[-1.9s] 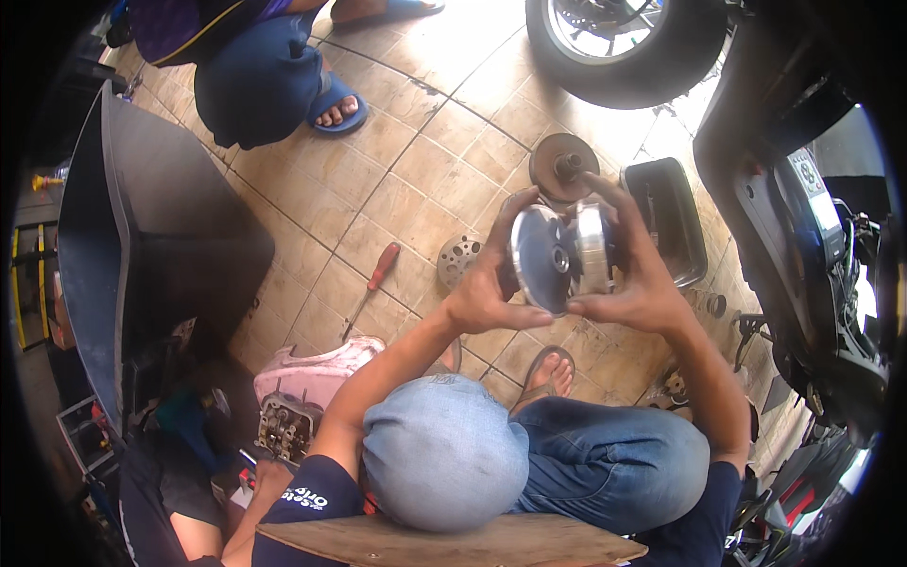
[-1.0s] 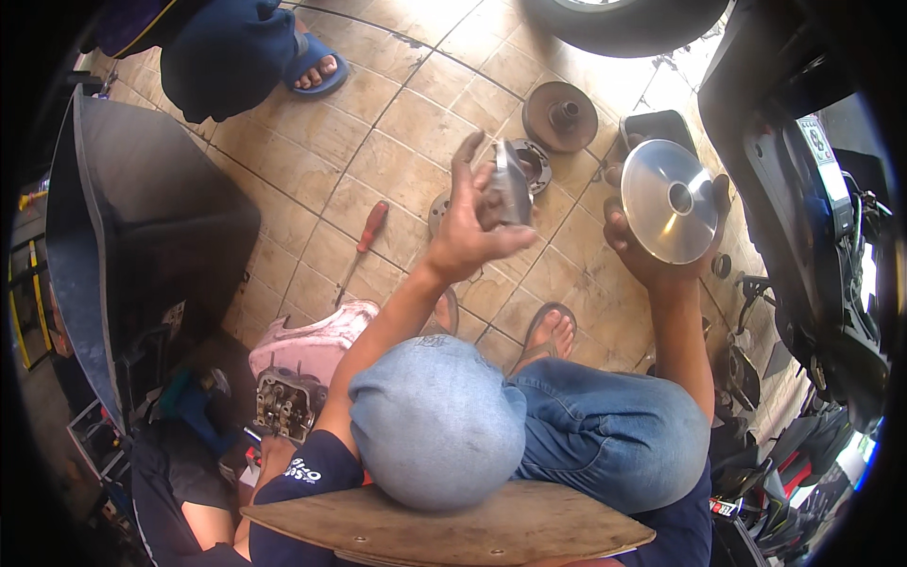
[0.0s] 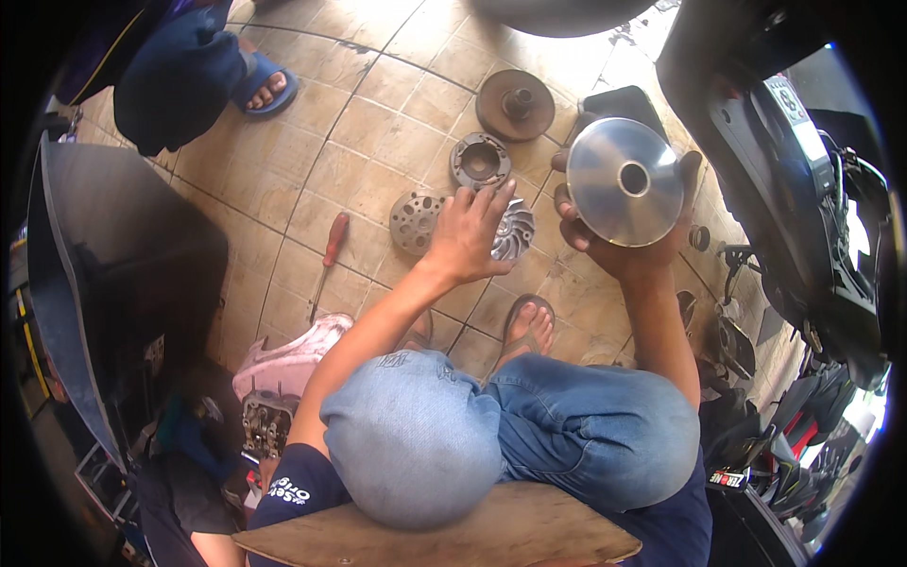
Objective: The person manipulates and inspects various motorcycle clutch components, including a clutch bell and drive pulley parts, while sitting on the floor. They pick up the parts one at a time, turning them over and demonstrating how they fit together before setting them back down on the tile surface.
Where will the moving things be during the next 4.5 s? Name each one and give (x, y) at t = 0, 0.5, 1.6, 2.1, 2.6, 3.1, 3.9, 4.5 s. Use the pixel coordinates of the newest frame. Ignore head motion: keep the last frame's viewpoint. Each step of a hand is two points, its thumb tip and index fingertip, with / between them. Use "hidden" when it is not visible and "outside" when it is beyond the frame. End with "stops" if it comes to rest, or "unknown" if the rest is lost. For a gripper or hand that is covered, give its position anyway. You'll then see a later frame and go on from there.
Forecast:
silver variator pulley with roller slots: (626, 181) (622, 188) (545, 226) (532, 249) (536, 257) (532, 257) (523, 236) (477, 190)
left hand: (507, 262)/(511, 177) (505, 259)/(523, 202) (527, 283)/(548, 157) (484, 340)/(532, 159) (484, 351)/(534, 176) (492, 344)/(530, 156) (469, 209)/(526, 176) (389, 164)/(491, 147)
right hand: (703, 157)/(586, 123) (714, 169)/(585, 131) (527, 313)/(637, 104) (523, 314)/(686, 256) (526, 311)/(666, 207) (518, 334)/(704, 198) (538, 351)/(631, 123) (540, 285)/(540, 208)

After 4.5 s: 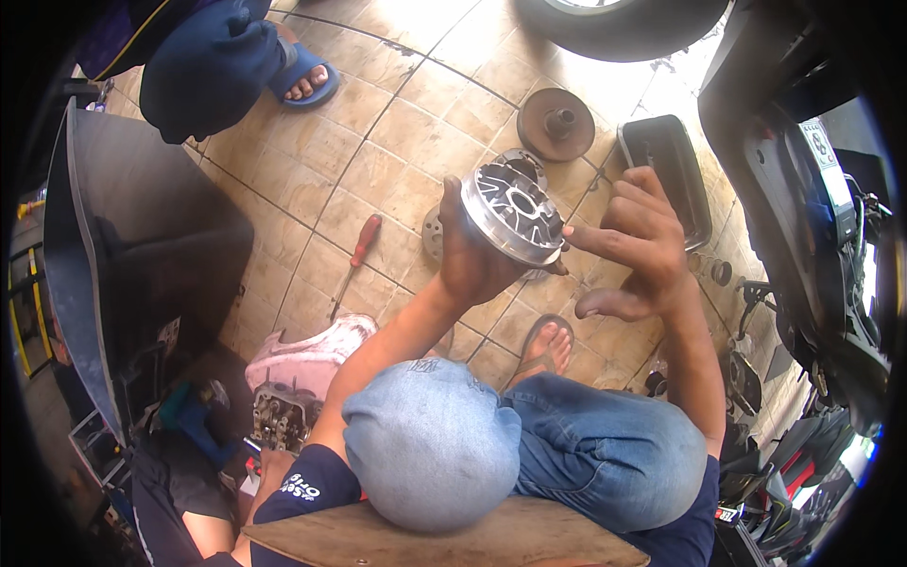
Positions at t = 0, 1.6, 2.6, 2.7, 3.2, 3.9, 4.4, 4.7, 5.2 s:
silver variator pulley with roller slots: (513, 211) (482, 195) (453, 150) (453, 150) (453, 151) (458, 157) (451, 155) (455, 159) (462, 164)
left hand: (427, 176)/(530, 169) (411, 153)/(506, 144) (386, 127)/(478, 136) (386, 127)/(478, 136) (391, 128)/(478, 131) (394, 130)/(482, 128) (390, 132)/(476, 132) (395, 132)/(484, 133) (401, 135)/(486, 133)
right hand: (569, 313)/(576, 237) (505, 286)/(517, 219) (548, 296)/(556, 301) (549, 296)/(556, 300) (531, 194)/(479, 154) (504, 191)/(479, 162) (520, 176)/(486, 167) (510, 177)/(489, 172) (505, 207)/(489, 90)

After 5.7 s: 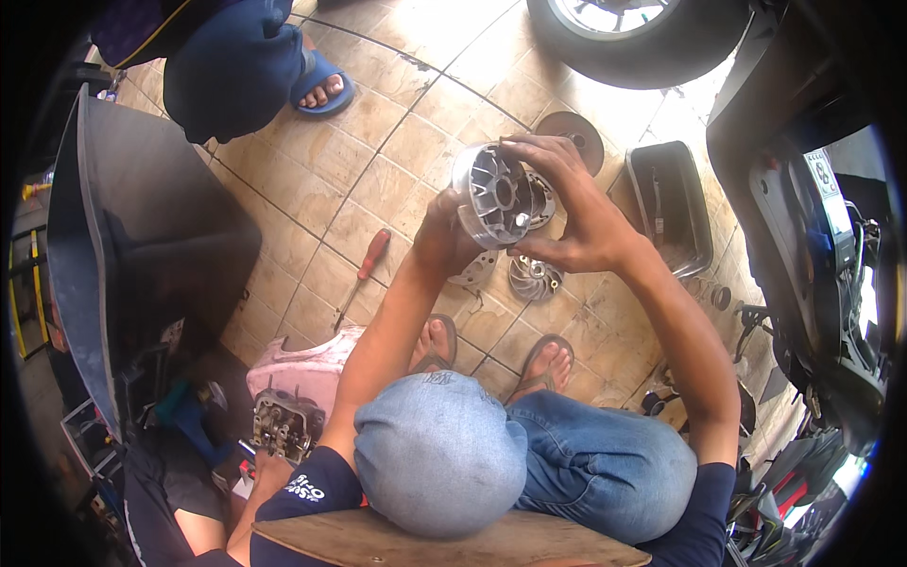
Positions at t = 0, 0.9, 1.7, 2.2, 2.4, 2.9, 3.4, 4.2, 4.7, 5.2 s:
silver variator pulley with roller slots: (493, 194) (488, 188) (488, 189) (492, 193) (493, 192) (471, 181) (482, 194) (476, 180) (476, 183) (469, 179)
left hand: (446, 184)/(501, 152) (475, 225)/(478, 131) (486, 253)/(467, 127) (489, 262)/(472, 131) (489, 262)/(473, 132) (490, 208)/(482, 163) (422, 170)/(489, 161) (413, 156)/(487, 150) (417, 154)/(487, 153) (408, 152)/(482, 149)
right hand: (521, 244)/(511, 144) (516, 241)/(499, 211) (523, 240)/(507, 215) (521, 243)/(495, 219) (522, 244)/(498, 220) (549, 219)/(531, 201) (528, 232)/(505, 214) (526, 213)/(538, 197) (527, 217)/(503, 200) (524, 218)/(518, 174)

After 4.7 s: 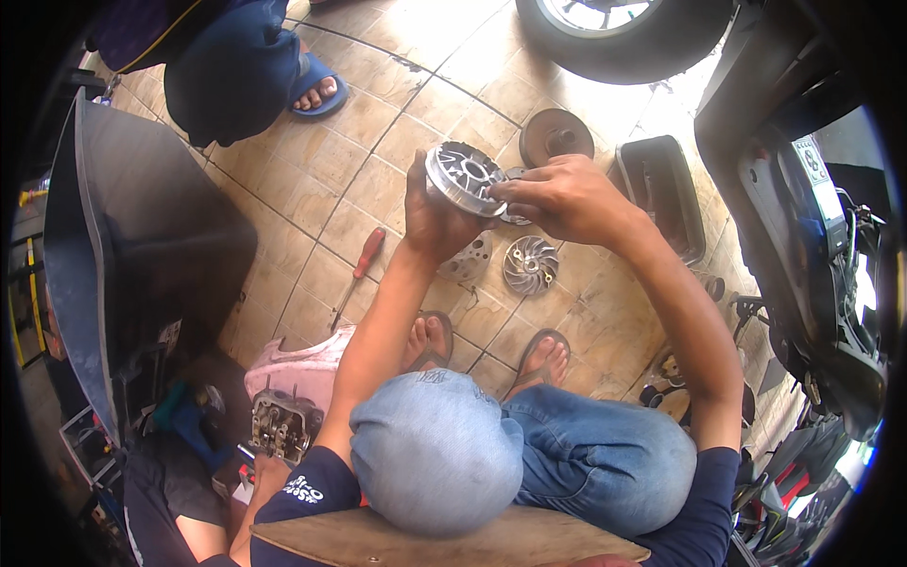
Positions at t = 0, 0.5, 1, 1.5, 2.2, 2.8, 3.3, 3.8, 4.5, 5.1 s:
silver variator pulley with roller slots: (466, 179) (459, 175) (468, 179) (474, 176) (463, 177) (465, 188) (463, 186) (472, 203) (474, 209) (468, 197)
left hand: (407, 152)/(476, 150) (398, 150)/(471, 145) (410, 151)/(480, 147) (420, 153)/(491, 152) (436, 184)/(472, 155) (497, 200)/(484, 162) (390, 167)/(482, 160) (403, 168)/(484, 169) (406, 171)/(485, 169) (420, 177)/(500, 187)
right hand: (517, 211)/(493, 195) (514, 211)/(507, 168) (498, 230)/(507, 130) (484, 219)/(505, 131) (511, 240)/(505, 176) (522, 239)/(509, 178) (523, 235)/(511, 187) (512, 244)/(500, 226) (508, 253)/(503, 239) (505, 187)/(507, 179)

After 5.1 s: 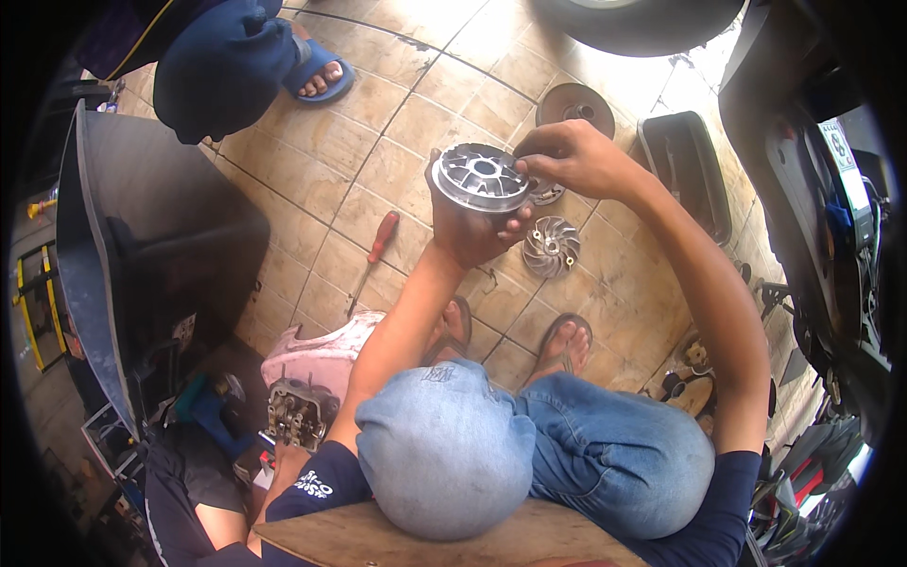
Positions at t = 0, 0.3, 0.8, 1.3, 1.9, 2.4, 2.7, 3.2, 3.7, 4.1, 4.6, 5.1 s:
silver variator pulley with roller slots: (482, 177) (478, 173) (470, 173) (474, 169) (462, 168) (455, 162) (457, 159) (454, 173) (467, 182) (470, 188) (462, 183) (459, 171)
left hand: (431, 158)/(515, 166) (430, 157)/(506, 164) (427, 159)/(498, 167) (424, 154)/(503, 164) (436, 153)/(508, 167) (438, 150)/(497, 161) (427, 145)/(495, 155) (435, 159)/(498, 173) (446, 169)/(498, 183) (471, 186)/(504, 195) (448, 178)/(505, 193) (424, 152)/(486, 155)
right hand: (521, 166)/(523, 157) (512, 163)/(515, 154) (514, 162)/(515, 155) (518, 153)/(515, 149) (541, 245)/(539, 243) (540, 249)/(537, 247) (540, 271)/(536, 268) (543, 258)/(536, 253) (546, 202)/(512, 183) (547, 198)/(517, 187) (547, 186)/(542, 169) (549, 277)/(546, 261)

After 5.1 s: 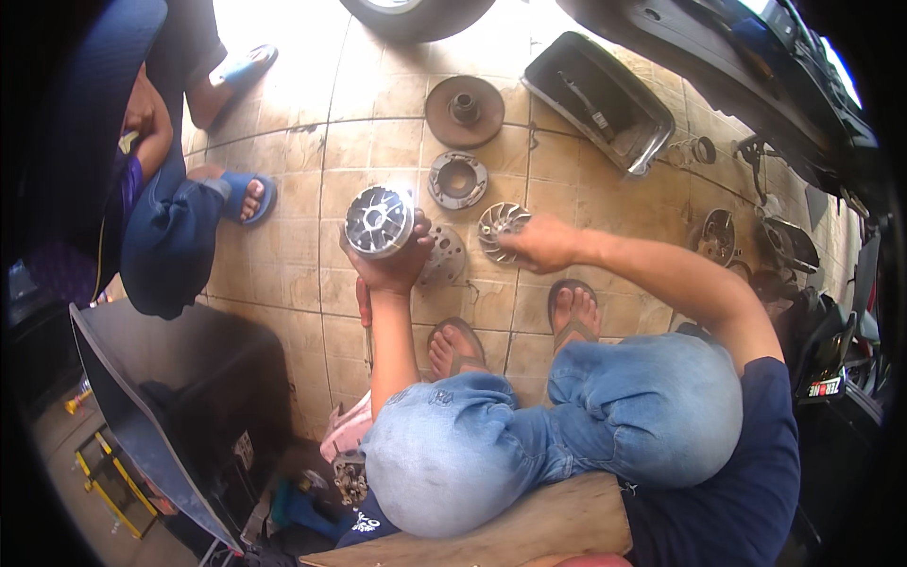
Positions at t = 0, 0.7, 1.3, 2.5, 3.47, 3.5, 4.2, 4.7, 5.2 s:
silver variator pulley with roller slots: (378, 221) (369, 209) (395, 196) stops
small dark roller weight: hidden hidden hidden (593, 130) (527, 165) (527, 167) (515, 170) (454, 195) (411, 199)
left hand: (346, 221)/(396, 193) (333, 212)/(362, 196) (345, 214)/(358, 214) (494, 308)/(488, 294) (499, 302)/(495, 294) (498, 302)/(494, 293) (499, 301)/(494, 293) (501, 303)/(498, 294) (499, 310)/(498, 297)
right hand: (518, 261)/(507, 248) (537, 228)/(533, 216) (717, 216)/(718, 213) (613, 153)/(604, 99) (546, 152)/(528, 157) (547, 151)/(530, 161) (526, 159)/(513, 166) (459, 200)/(446, 189) (418, 205)/(412, 196)

